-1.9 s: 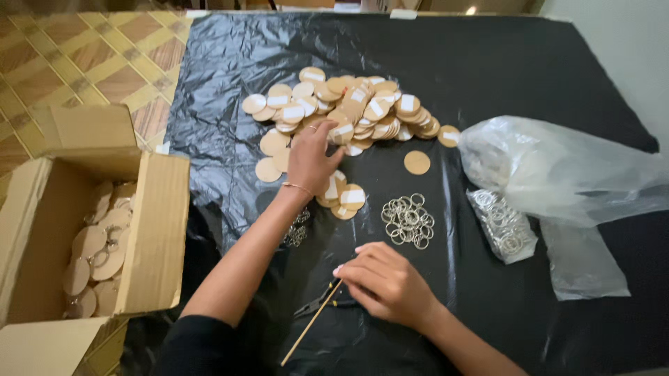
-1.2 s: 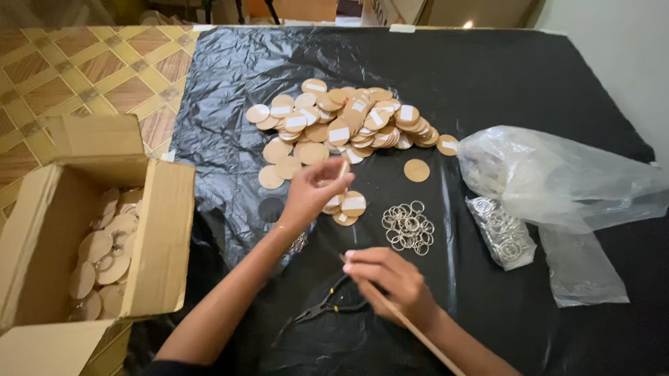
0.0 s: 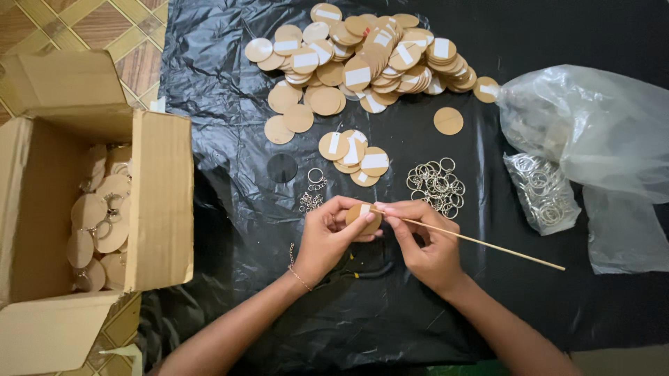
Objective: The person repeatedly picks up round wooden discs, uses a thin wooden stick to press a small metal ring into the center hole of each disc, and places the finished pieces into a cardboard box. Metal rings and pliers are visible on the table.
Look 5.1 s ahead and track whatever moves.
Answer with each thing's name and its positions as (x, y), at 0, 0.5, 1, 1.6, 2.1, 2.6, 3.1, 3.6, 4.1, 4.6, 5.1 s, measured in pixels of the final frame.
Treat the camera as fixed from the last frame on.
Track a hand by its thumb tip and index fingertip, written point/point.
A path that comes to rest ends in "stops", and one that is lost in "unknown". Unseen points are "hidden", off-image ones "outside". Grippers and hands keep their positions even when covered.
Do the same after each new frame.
thin wooden stick: (468, 239) (462, 254) (455, 259) (444, 275) (423, 280) (419, 271) (382, 308) (394, 280) (395, 229) (398, 222) (397, 222)
round wooden disc with narrow white label: (363, 219) (363, 216) (363, 214) (362, 215) (361, 220) (360, 221) (380, 245) (394, 266) (382, 255) (381, 253) (377, 255)
left hand: (373, 216)/(369, 204) (373, 218)/(375, 207) (370, 215)/(373, 203) (370, 218)/(375, 210) (372, 226)/(376, 215) (369, 221)/(374, 212) (387, 244)/(392, 239) (401, 267)/(408, 265) (388, 254)/(398, 248) stops
right hand: (389, 214)/(387, 212) (384, 215)/(383, 212) (382, 218)/(381, 217) (380, 219)/(379, 216) (377, 223)/(376, 222) (375, 219)/(373, 212) (397, 211)/(380, 225) (418, 190)/(403, 200) (427, 176)/(419, 170) (428, 174)/(429, 155) (426, 175)/(423, 154)

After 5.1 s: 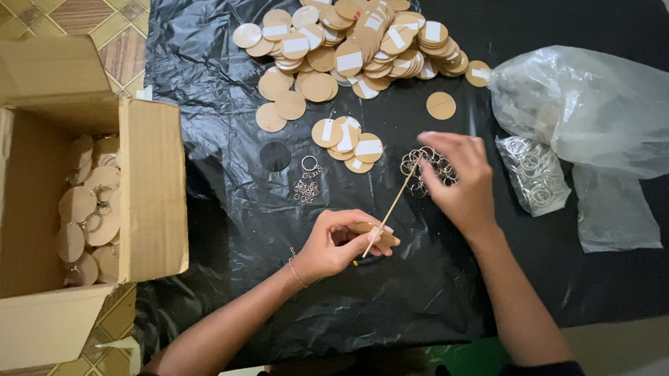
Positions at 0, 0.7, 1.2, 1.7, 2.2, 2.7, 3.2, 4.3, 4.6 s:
thin wooden stick: (393, 206) (432, 156) (428, 161) (437, 164) (407, 194) (416, 192) (414, 192) (452, 240) (452, 241)
round wooden disc with narrow white label: (375, 234) (378, 233) (372, 222) (351, 166) (364, 117) stops
round wooden disc with white label: (349, 60) (349, 60) (349, 60) (349, 60) (349, 60) (349, 60) (350, 57) (362, 202) (356, 197)
left hand: (383, 236)/(392, 229) (383, 235)/(395, 228) (379, 222)/(383, 216) (355, 161)/(353, 145) (359, 111)/(360, 100) (352, 84)/(343, 64) (355, 73)/(345, 35) (358, 188)/(371, 184) (370, 197)/(378, 197)
right hand: (421, 159)/(418, 136) (452, 146)/(442, 137) (445, 147)/(440, 139) (449, 153)/(442, 143) (418, 178)/(412, 176) (423, 173)/(416, 168) (421, 175)/(415, 170) (400, 200)/(398, 202) (398, 202)/(396, 202)

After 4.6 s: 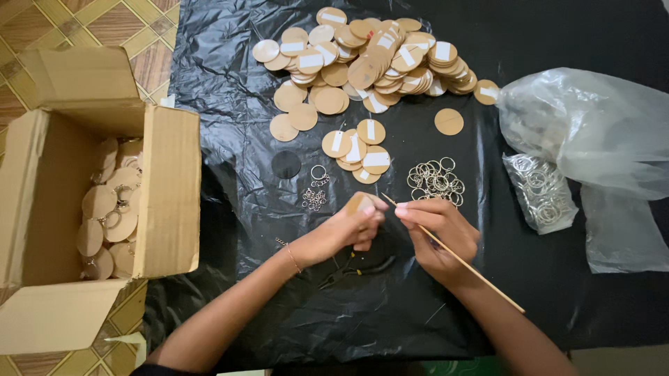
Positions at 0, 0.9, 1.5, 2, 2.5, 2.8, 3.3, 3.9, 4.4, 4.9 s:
thin wooden stick: (453, 253) (476, 233) (459, 246) (446, 244) (409, 251) (376, 251) (384, 243) (410, 181) (410, 152) (415, 142)
round wooden disc with white label: (361, 207) (367, 204) (368, 206) (369, 209) (370, 215) (376, 215) (383, 232) (378, 232) (377, 226) (359, 134)
left hand: (375, 207)/(382, 208) (369, 204)/(367, 206) (373, 206)/(365, 212) (374, 208)/(367, 211) (377, 218)/(367, 220) (380, 216)/(379, 209) (389, 232)/(392, 228) (382, 231)/(386, 229) (384, 227)/(384, 224) (357, 135)/(353, 119)
right hand: (400, 213)/(398, 213) (412, 207)/(419, 208) (397, 212)/(405, 215) (390, 208)/(394, 215) (380, 211)/(380, 217) (403, 210)/(388, 202) (413, 186)/(393, 194) (467, 165)/(450, 164) (434, 172)/(432, 167) (438, 173)/(435, 167)

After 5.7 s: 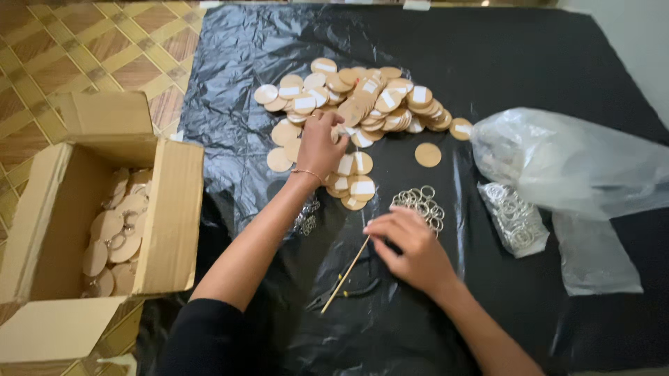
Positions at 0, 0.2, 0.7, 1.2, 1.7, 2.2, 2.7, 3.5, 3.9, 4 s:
thin wooden stick: (346, 274) (344, 272) (341, 269) (353, 256) (454, 223) (451, 235) (442, 253) (421, 275) (409, 281) (402, 277)
round wooden disc with wide white label: (350, 113) (350, 113) (353, 112) (337, 150) (348, 213) (354, 228) (354, 230) stops
left hand: (344, 136)/(341, 124) (359, 129)/(349, 103) (348, 134)/(342, 100) (337, 135)/(343, 126) (348, 211)/(339, 199) (359, 229)/(348, 225) (359, 230)/(355, 226) (358, 230)/(355, 230) (361, 232)/(356, 232) (362, 234)/(358, 233)
right hand: (371, 237)/(365, 234) (373, 237)/(367, 233) (372, 236)/(367, 234) (373, 236)/(368, 233) (386, 220)/(386, 216) (389, 220)/(398, 220) (373, 227)/(386, 231) (364, 228)/(374, 237) stops

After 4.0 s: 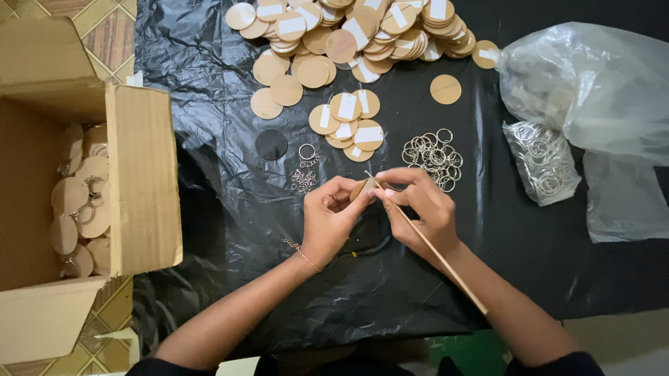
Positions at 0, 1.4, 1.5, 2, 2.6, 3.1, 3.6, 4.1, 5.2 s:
thin wooden stick: (426, 241) (389, 193) (388, 193) (423, 143) (443, 142) (521, 168) (454, 234) (465, 232) (461, 224)
round wooden disc with wide white label: (364, 190) (369, 212) (367, 212) (368, 226) (377, 213) (382, 159) (368, 107) (371, 118) (371, 118)
round wooden disc with white label and dark line: (399, 19) (399, 19) (399, 19) (399, 19) (399, 19) (399, 19) (399, 19) (399, 19) (376, 145)
left hand: (374, 189)/(368, 188) (376, 209)/(380, 210) (373, 211)/(378, 212) (372, 224)/(374, 225) (380, 212)/(369, 214) (383, 162)/(382, 153) (370, 104)/(368, 101) (388, 55)/(383, 35) (367, 147)/(371, 146)
right hand: (378, 187)/(392, 200) (444, 137)/(429, 146) (442, 137)/(427, 148) (471, 126)/(477, 133) (439, 134)/(445, 136) (450, 141)/(427, 151) (399, 181)/(397, 183) (411, 172)/(401, 171) (407, 169)/(394, 181)

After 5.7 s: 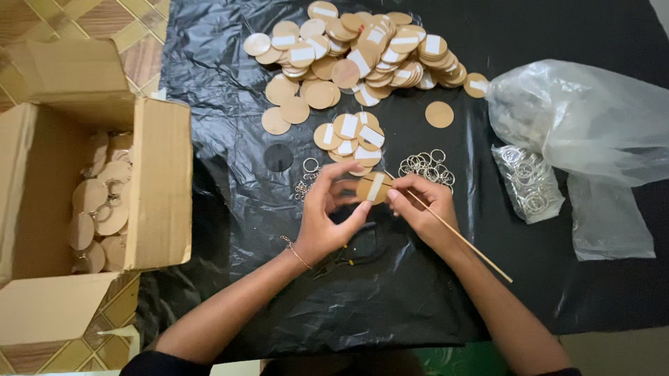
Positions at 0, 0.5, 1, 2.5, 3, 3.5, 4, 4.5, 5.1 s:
thin wooden stick: (447, 227) (442, 230) (453, 221) (335, 263) (391, 244) (411, 246) (417, 225) (485, 128) (482, 224)
round wooden disc with white label and dark line: (374, 188) (366, 190) (366, 189) (373, 215) (387, 240) (406, 274) (423, 316) (383, 211) (374, 194)
left hand: (369, 204)/(360, 167) (372, 194)/(373, 184) (369, 187)/(376, 186) (378, 214)/(382, 220) (390, 246)/(399, 250) (406, 277)/(422, 279) (416, 313)/(437, 325) (385, 211)/(394, 209) (374, 197)/(379, 194)
right hand: (391, 194)/(388, 191) (403, 182)/(411, 177) (389, 190)/(391, 189) (383, 195)/(376, 193) (411, 170)/(398, 180) (419, 164)/(407, 171) (433, 164)/(414, 151) (424, 154)/(418, 151) (427, 161)/(419, 146)

